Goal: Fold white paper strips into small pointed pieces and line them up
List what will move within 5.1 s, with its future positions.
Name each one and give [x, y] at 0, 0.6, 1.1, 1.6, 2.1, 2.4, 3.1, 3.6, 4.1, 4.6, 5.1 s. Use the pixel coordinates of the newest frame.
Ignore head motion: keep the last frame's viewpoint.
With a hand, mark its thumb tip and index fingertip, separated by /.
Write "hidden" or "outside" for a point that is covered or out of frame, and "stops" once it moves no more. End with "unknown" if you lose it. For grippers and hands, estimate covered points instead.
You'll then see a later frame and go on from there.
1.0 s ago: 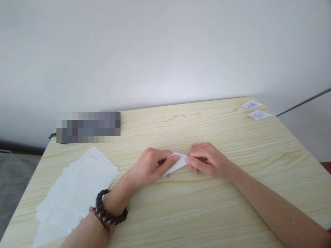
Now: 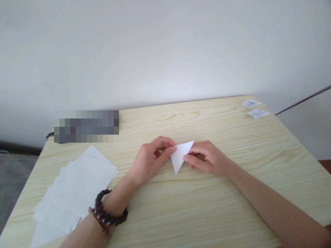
folded white paper: [180, 154] [181, 148] [180, 148] [181, 146] [180, 146] [179, 145] [177, 149] [177, 151] [176, 151] [176, 146] [177, 149]
left hand: [175, 149]/[175, 147] [179, 159]/[179, 144] [176, 156]/[179, 142] [175, 156]/[177, 141] [173, 153]/[171, 159] [173, 154]/[172, 161] [171, 153]/[172, 147] [171, 151]/[173, 146] [174, 150]/[175, 143] [172, 145]/[176, 138] [174, 147]/[175, 139]
right hand: [184, 159]/[186, 165] [183, 156]/[183, 160] [185, 153]/[189, 159] [183, 152]/[187, 159] [185, 148]/[192, 158] [181, 149]/[188, 158] [180, 152]/[188, 162] [180, 149]/[187, 160] [187, 148]/[179, 148] [190, 147]/[177, 143] [191, 149]/[177, 146]

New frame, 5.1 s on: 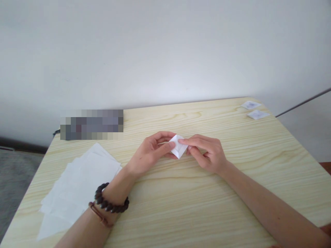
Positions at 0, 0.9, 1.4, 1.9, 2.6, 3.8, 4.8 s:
left hand: [176, 144]/[177, 137] [178, 143]/[179, 137] [177, 143]/[180, 136] [178, 146]/[182, 139] [180, 145]/[174, 147] [179, 145]/[177, 144] [180, 146]/[178, 142]
right hand: [191, 147]/[178, 144] [185, 145]/[185, 140] [184, 145]/[191, 153] [186, 145]/[195, 156] [185, 149]/[197, 157] [184, 153]/[194, 159] [186, 148]/[183, 143]

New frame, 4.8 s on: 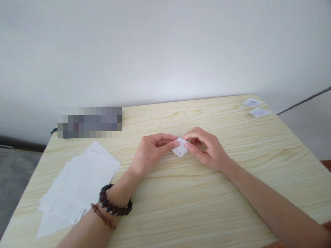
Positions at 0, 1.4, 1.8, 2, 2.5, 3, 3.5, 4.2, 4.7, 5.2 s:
left hand: [181, 144]/[179, 140] [179, 145]/[179, 145] [178, 145]/[177, 145] [174, 140]/[171, 137] [174, 146]/[176, 140] [175, 148]/[175, 140] [173, 147]/[174, 146] [174, 146]/[175, 148] [172, 145]/[179, 138] [172, 143]/[177, 139]
right hand: [187, 146]/[183, 142] [184, 140]/[185, 144] [183, 143]/[183, 142] [184, 143]/[183, 137] [181, 145]/[178, 142] [179, 146]/[178, 141] [180, 147]/[178, 139] [180, 147]/[179, 140] [185, 145]/[182, 140] [184, 142]/[183, 142]

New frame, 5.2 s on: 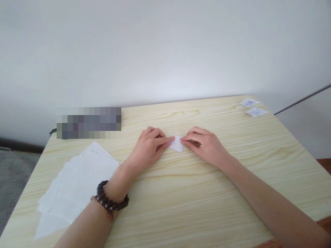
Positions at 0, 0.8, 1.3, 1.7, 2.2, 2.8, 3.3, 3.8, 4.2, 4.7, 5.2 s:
left hand: [170, 143]/[176, 139] [167, 141]/[174, 138] [175, 151]/[175, 145] [173, 146]/[174, 145] [170, 145]/[171, 145] [172, 142]/[170, 143] [172, 143]/[169, 145] [171, 144]/[174, 139] [172, 145]/[177, 142] stops
right hand: [182, 142]/[181, 142] [182, 142]/[179, 140] [183, 153]/[179, 140] [183, 148]/[180, 147] [184, 145]/[179, 146] [182, 139]/[185, 141] [183, 141]/[186, 143] [182, 141]/[187, 141] [185, 143]/[190, 142] stops

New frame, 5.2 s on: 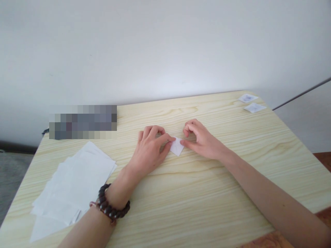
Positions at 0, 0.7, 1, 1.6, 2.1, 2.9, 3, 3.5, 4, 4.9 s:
left hand: [170, 143]/[174, 141] [171, 143]/[174, 141] [171, 144]/[175, 141] [171, 144]/[172, 139] [174, 144]/[174, 146] [171, 143]/[169, 135] [171, 142]/[170, 138] [172, 144]/[175, 144] [174, 146]/[174, 149] [170, 139]/[165, 140]
right hand: [183, 141]/[187, 138] [185, 138]/[187, 137] [184, 140]/[185, 138] [179, 144]/[178, 138] [180, 146]/[180, 147] [182, 140]/[182, 143] [182, 140]/[181, 143] [181, 142]/[184, 149] [179, 147]/[182, 151] [185, 146]/[176, 142]

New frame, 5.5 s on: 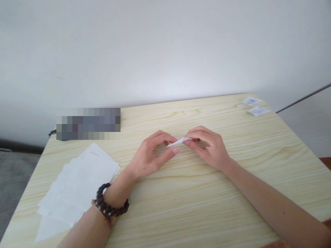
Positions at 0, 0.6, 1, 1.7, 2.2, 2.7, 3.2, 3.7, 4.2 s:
folded white paper: [178, 142] [178, 147] [178, 150] [177, 152] [176, 152] [174, 151] [177, 151] [176, 149] [179, 148]
left hand: [177, 148]/[178, 145] [174, 145]/[175, 146] [175, 150]/[174, 147] [172, 150]/[174, 151] [169, 150]/[175, 151] [164, 152]/[171, 154] [174, 149]/[167, 151] [173, 147]/[171, 144] [176, 148]/[175, 149]
right hand: [187, 142]/[185, 142] [183, 145]/[182, 146] [183, 147]/[182, 147] [183, 151]/[179, 152] [183, 151]/[176, 152] [185, 152]/[177, 154] [188, 151]/[178, 152] [179, 153]/[180, 147] [182, 150]/[183, 147]

